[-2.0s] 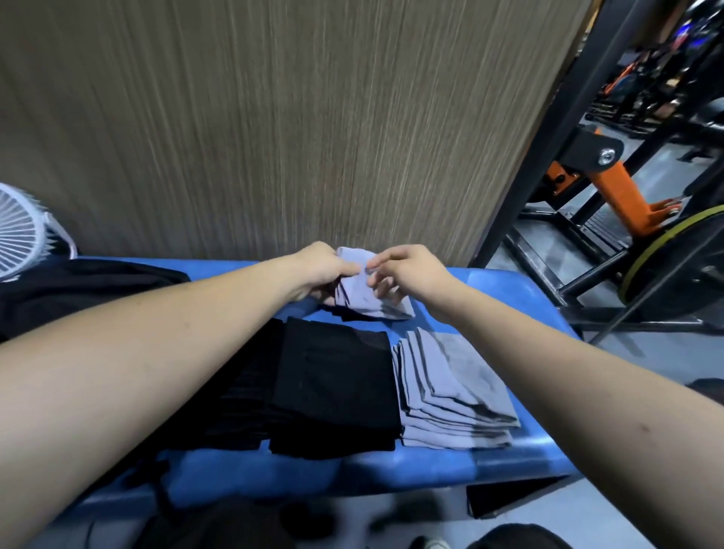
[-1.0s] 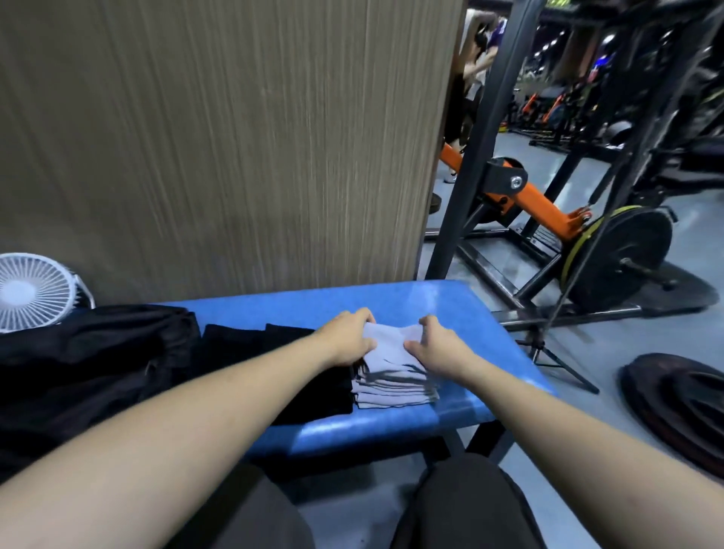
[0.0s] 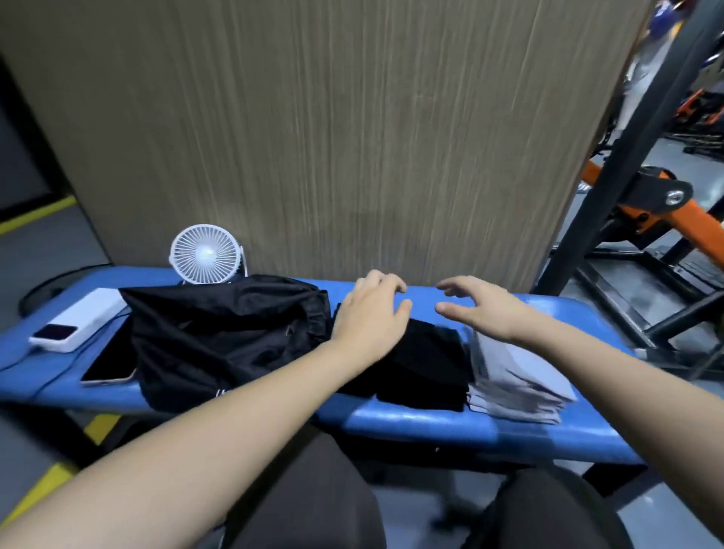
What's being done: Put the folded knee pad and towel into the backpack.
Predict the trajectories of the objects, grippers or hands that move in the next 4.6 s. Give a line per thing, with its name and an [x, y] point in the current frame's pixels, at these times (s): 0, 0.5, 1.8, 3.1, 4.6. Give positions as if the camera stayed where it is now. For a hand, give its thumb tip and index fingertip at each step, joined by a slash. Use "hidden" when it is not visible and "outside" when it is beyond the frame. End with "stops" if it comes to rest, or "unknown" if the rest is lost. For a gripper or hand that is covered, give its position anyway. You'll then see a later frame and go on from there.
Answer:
stack of folded black knee pads: [358, 379] [349, 351] [300, 302] [273, 326] [265, 342]
left hand: [406, 300]/[403, 288] [340, 342]/[320, 346] [303, 292]/[310, 304] [261, 307]/[258, 321] [251, 359]/[246, 326]
right hand: [437, 307]/[438, 290] [343, 356]/[353, 333] [310, 307]/[296, 307] [267, 337]/[286, 299] [289, 355]/[287, 335]

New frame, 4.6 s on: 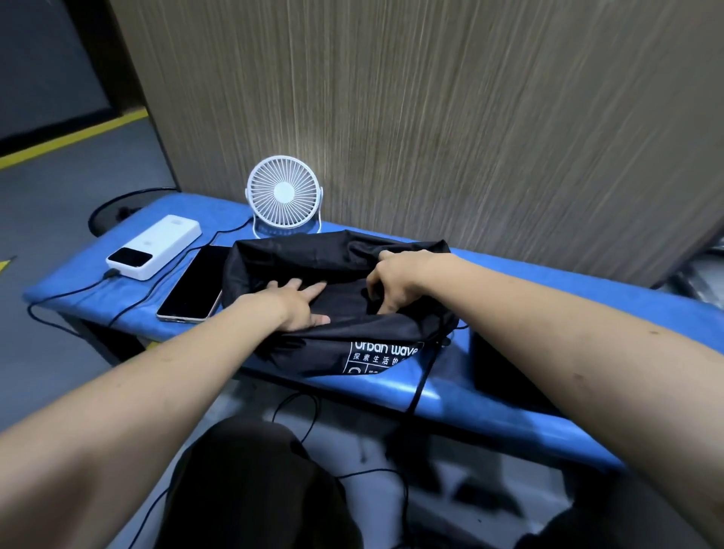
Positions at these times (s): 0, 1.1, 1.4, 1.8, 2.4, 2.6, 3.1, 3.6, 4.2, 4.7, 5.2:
stack of folded black knee pads: [345, 301] [398, 285] [416, 280] [416, 280] hidden hidden hidden hidden hidden hidden hidden
stack of folded black knee pads: [506, 374] [506, 374] [539, 361] [536, 362] [522, 274] [418, 214] [332, 254] [329, 280] [304, 294] [293, 304] [289, 289]
left hand: [328, 317]/[322, 279] [463, 293]/[463, 301] [540, 349]/[483, 310] [548, 364]/[490, 328] [517, 251]/[502, 257] [404, 187]/[397, 190] [322, 230]/[328, 227] [335, 253]/[331, 253] [273, 245]/[282, 236] [273, 308]/[291, 249] [258, 319]/[277, 254]
right hand: [374, 321]/[370, 298] [524, 323]/[506, 287] [536, 364]/[523, 318] [538, 375]/[524, 351] [519, 275]/[494, 258] [423, 203]/[409, 208] [342, 222]/[346, 200] [345, 262]/[354, 258] [297, 276]/[285, 250] [268, 303]/[277, 283] [312, 304]/[313, 285]

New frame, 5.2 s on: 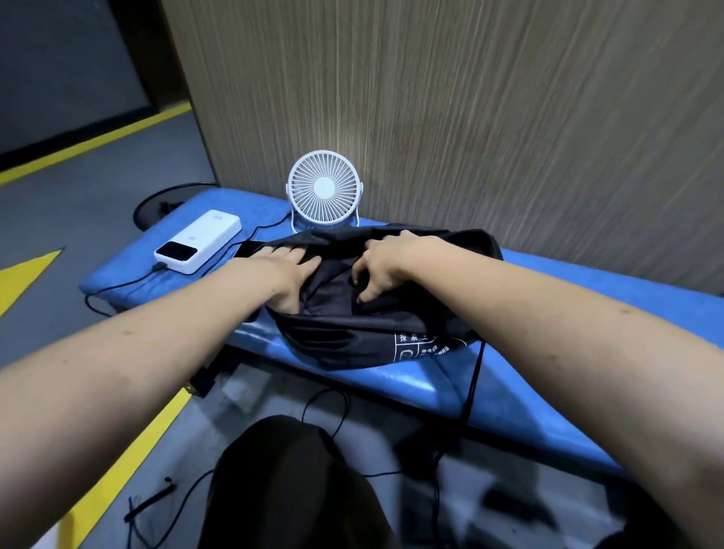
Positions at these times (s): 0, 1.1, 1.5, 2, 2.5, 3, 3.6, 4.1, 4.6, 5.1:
stack of folded pale grey towels: outside outside outside outside outside outside [429, 243] [353, 240] [356, 253] [343, 278]
black drawstring bag: [373, 308] [399, 304] [409, 301] stops
left hand: [299, 316]/[318, 251] [374, 267]/[382, 265] [518, 279]/[521, 274] outside outside/[675, 371] outside/[711, 340] [421, 205]/[411, 196] [362, 230]/[346, 215] [352, 255]/[341, 217] [324, 278]/[330, 258]
right hand: [354, 303]/[353, 283] [389, 271]/[376, 248] [584, 295]/[564, 259] outside outside/[710, 400] outside/[718, 373] [425, 231]/[409, 199] [354, 245]/[349, 226] [352, 262]/[352, 240] [358, 293]/[374, 257]

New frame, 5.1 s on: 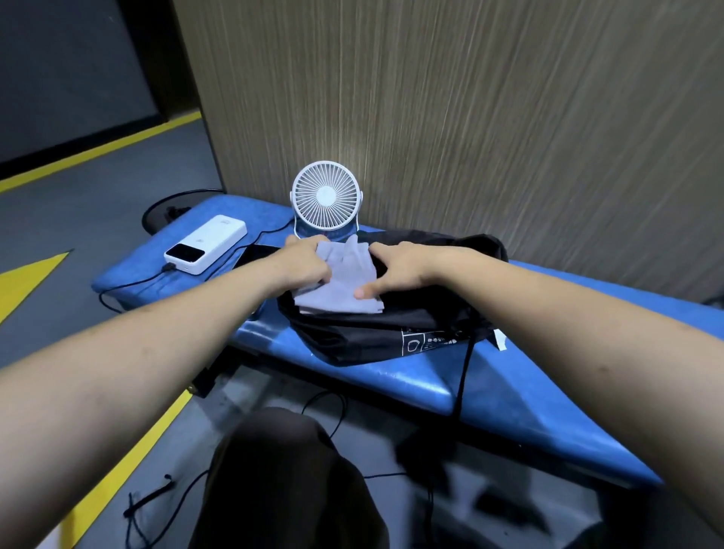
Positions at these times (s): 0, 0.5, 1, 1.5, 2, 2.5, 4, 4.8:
stack of folded pale grey towels: [342, 278] [337, 293] [335, 289] [324, 303] [312, 291] [328, 274] [370, 259] [370, 259]
black drawstring bag: [396, 308] [396, 308] [396, 304] [398, 303] [389, 303] [390, 302] [392, 278] [415, 269]
left hand: [324, 279]/[331, 261] [338, 279]/[344, 276] [299, 296]/[292, 293] [274, 305]/[290, 321] [277, 305]/[266, 294] [322, 262]/[304, 276] [294, 185]/[292, 186] [377, 213]/[375, 177]
right hand: [355, 293]/[371, 261] [340, 289]/[336, 251] [340, 299]/[347, 265] [298, 315]/[300, 281] [308, 300]/[311, 281] [312, 294]/[309, 285] [432, 226]/[433, 216] [463, 146]/[473, 143]

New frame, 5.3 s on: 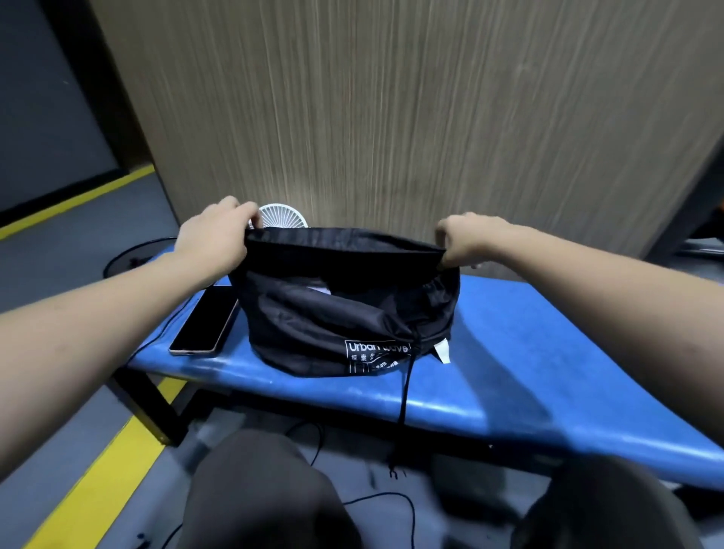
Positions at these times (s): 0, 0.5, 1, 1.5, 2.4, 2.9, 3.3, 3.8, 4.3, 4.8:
black drawstring bag: [345, 301] [351, 299] [355, 307] [364, 295] [378, 320] [374, 322] [378, 325] [373, 326] [367, 322] [367, 322]
left hand: [231, 235]/[256, 224] [387, 294]/[384, 277] [412, 321]/[398, 324] [386, 360]/[369, 360] [470, 285]/[469, 271] [466, 248]/[456, 250] [476, 254]/[453, 255] [466, 276]/[490, 280] [474, 307]/[488, 294] [501, 298]/[500, 307]
right hand: [445, 263]/[449, 252] [472, 226]/[448, 228] [454, 240]/[450, 243] [452, 209]/[447, 235] [447, 227]/[448, 251] [453, 294]/[460, 272] [477, 289]/[476, 287] [552, 282]/[547, 283] [596, 299]/[603, 311] [499, 342]/[495, 323]

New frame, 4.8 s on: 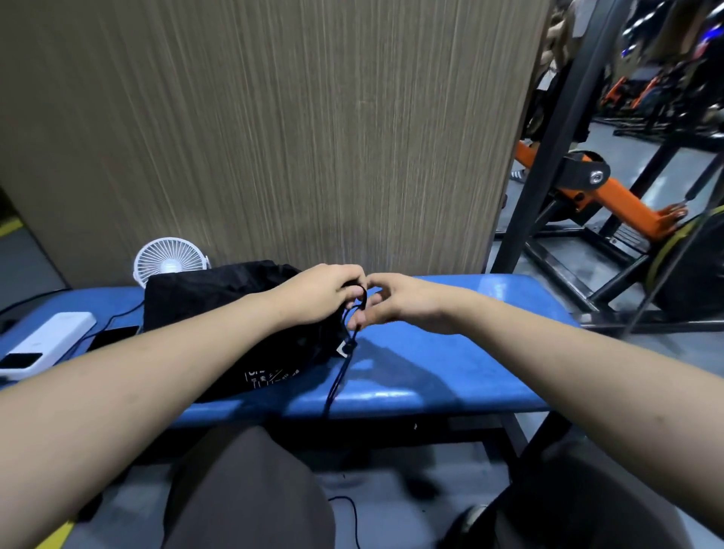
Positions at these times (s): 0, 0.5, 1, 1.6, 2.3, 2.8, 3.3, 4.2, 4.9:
black drawstring bag: [243, 331] [244, 329] [253, 332] [253, 331] [254, 338] [259, 346] [256, 346] [252, 348] [416, 336]
left hand: [359, 289]/[359, 296] [337, 283]/[317, 291] [324, 274]/[303, 280] [315, 273]/[311, 279] [309, 285]/[289, 288] [323, 270]/[310, 275] [314, 272]/[300, 273] [210, 364]/[201, 339] [386, 332]/[375, 304]
right hand: [357, 325]/[356, 310] [381, 276]/[396, 279] [438, 278]/[457, 276] [312, 295]/[321, 306] [406, 285]/[423, 291] [321, 280]/[321, 303] [342, 262]/[361, 271] [270, 327]/[269, 296] [438, 317]/[440, 290]

